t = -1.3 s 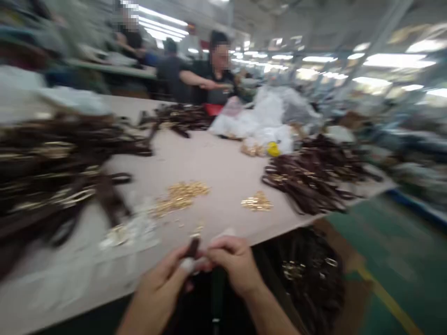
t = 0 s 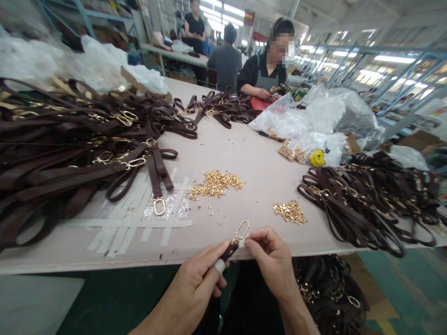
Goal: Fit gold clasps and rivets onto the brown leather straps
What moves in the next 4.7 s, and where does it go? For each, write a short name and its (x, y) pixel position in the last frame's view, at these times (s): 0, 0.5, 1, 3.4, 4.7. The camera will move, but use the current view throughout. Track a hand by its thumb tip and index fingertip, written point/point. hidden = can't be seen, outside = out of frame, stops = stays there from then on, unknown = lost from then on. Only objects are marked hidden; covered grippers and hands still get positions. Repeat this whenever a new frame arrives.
brown leather strap with gold clasp: (229, 251) (221, 250) (218, 245) (378, 182) hidden
brown leather strap with gold clasp: (155, 181) (155, 181) (155, 181) (155, 181) (172, 210)
left hand: (222, 261)/(234, 242) (220, 255)/(228, 244) (226, 260)/(225, 247) (142, 187)/(161, 186) (152, 214)/(175, 203)
right hand: (247, 241)/(251, 240) (276, 211)/(273, 207) (274, 209)/(270, 205) (366, 177)/(369, 172) (219, 225)/(220, 226)

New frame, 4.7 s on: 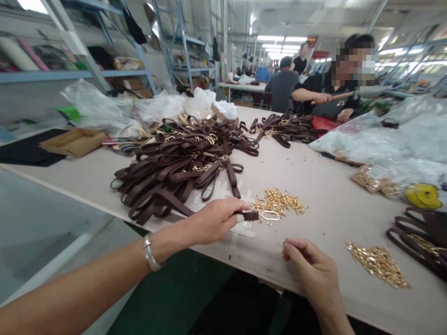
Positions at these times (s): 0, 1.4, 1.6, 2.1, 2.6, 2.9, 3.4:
brown leather strap with gold clasp: (249, 216) (269, 255) (278, 256) (276, 246) (272, 248) stops
left hand: (235, 215)/(252, 210) (260, 264)/(282, 253) (274, 268)/(289, 256) (267, 247)/(275, 265) (281, 263)/(279, 254) (278, 261)/(281, 251) (275, 261)/(283, 256)
right hand: (287, 243)/(285, 244) (275, 259)/(280, 263) (277, 258)/(286, 263) (355, 240)/(350, 234) (349, 237)/(344, 230) (296, 253)/(298, 248) (284, 259)/(280, 259)

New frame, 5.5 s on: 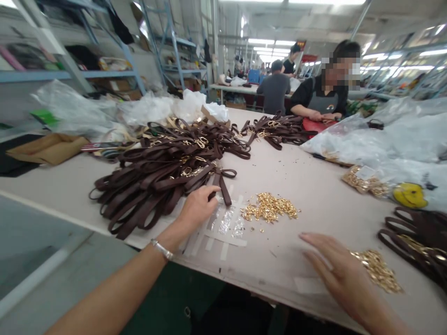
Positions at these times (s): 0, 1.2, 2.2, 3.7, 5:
brown leather strap with gold clasp: (211, 195) (224, 243) (253, 272) (269, 269) (271, 271)
left hand: (214, 199)/(221, 189) (224, 252)/(236, 241) (257, 283)/(270, 273) (278, 285)/(279, 270) (272, 283)/(284, 273)
right hand: (315, 252)/(308, 237) (262, 274)/(263, 270) (261, 282)/(259, 278) (348, 252)/(340, 248) (282, 276)/(288, 271)

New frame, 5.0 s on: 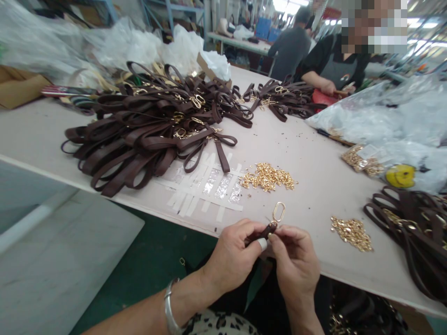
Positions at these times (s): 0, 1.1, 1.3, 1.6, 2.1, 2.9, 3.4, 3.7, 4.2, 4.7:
brown leather strap with gold clasp: (265, 232) (432, 238) outside hidden hidden hidden hidden hidden hidden hidden
brown leather strap with gold clasp: (223, 156) (223, 156) (223, 156) (214, 160) (205, 177) (245, 218) (256, 229) (259, 235) (258, 234) (268, 246)
left hand: (266, 242)/(279, 234) (252, 197)/(253, 184) unknown

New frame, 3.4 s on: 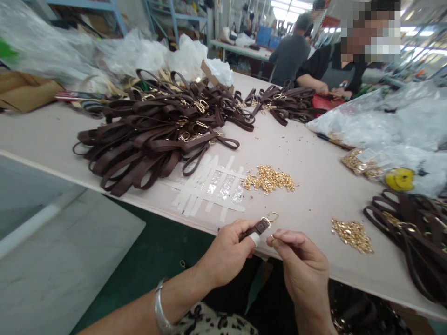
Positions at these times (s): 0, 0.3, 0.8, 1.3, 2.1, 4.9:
brown leather strap with gold clasp: (257, 229) (260, 235) (259, 234) (268, 245) (266, 233) hidden
left hand: (261, 239)/(272, 227) (264, 243)/(280, 231) (269, 240)/(281, 232) (267, 254)/(279, 248) (264, 233)/(271, 243) (201, 157)/(204, 147)
right hand: (275, 243)/(280, 241) (272, 239)/(273, 237) (270, 245)/(266, 238) unknown

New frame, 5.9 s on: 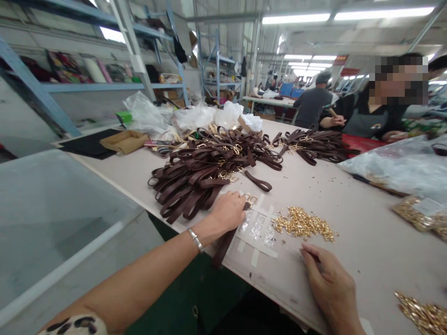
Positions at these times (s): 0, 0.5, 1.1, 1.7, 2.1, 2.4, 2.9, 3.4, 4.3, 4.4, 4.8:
brown leather strap with gold clasp: (244, 207) (251, 201) (293, 275) (292, 280) (304, 291) (295, 275) (307, 281) (303, 280) (321, 296) (311, 294) (314, 306)
brown leather strap with gold clasp: (223, 248) (223, 246) (229, 235) stops
left hand: (244, 211)/(243, 205) (250, 204)/(256, 203) (310, 292)/(318, 284) (297, 292)/(317, 292) (303, 300)/(318, 299) (296, 283)/(304, 288) (316, 301)/(320, 286) (310, 295)/(318, 285) unknown
right hand: (305, 254)/(303, 246) (313, 270)/(312, 265) (303, 287)/(300, 284) (304, 294)/(299, 290) (310, 296)/(319, 304) (370, 292)/(364, 284) (404, 291)/(393, 283) (318, 293)/(319, 289) (332, 303)/(315, 285) (330, 305)/(310, 289) (325, 326)/(320, 307)

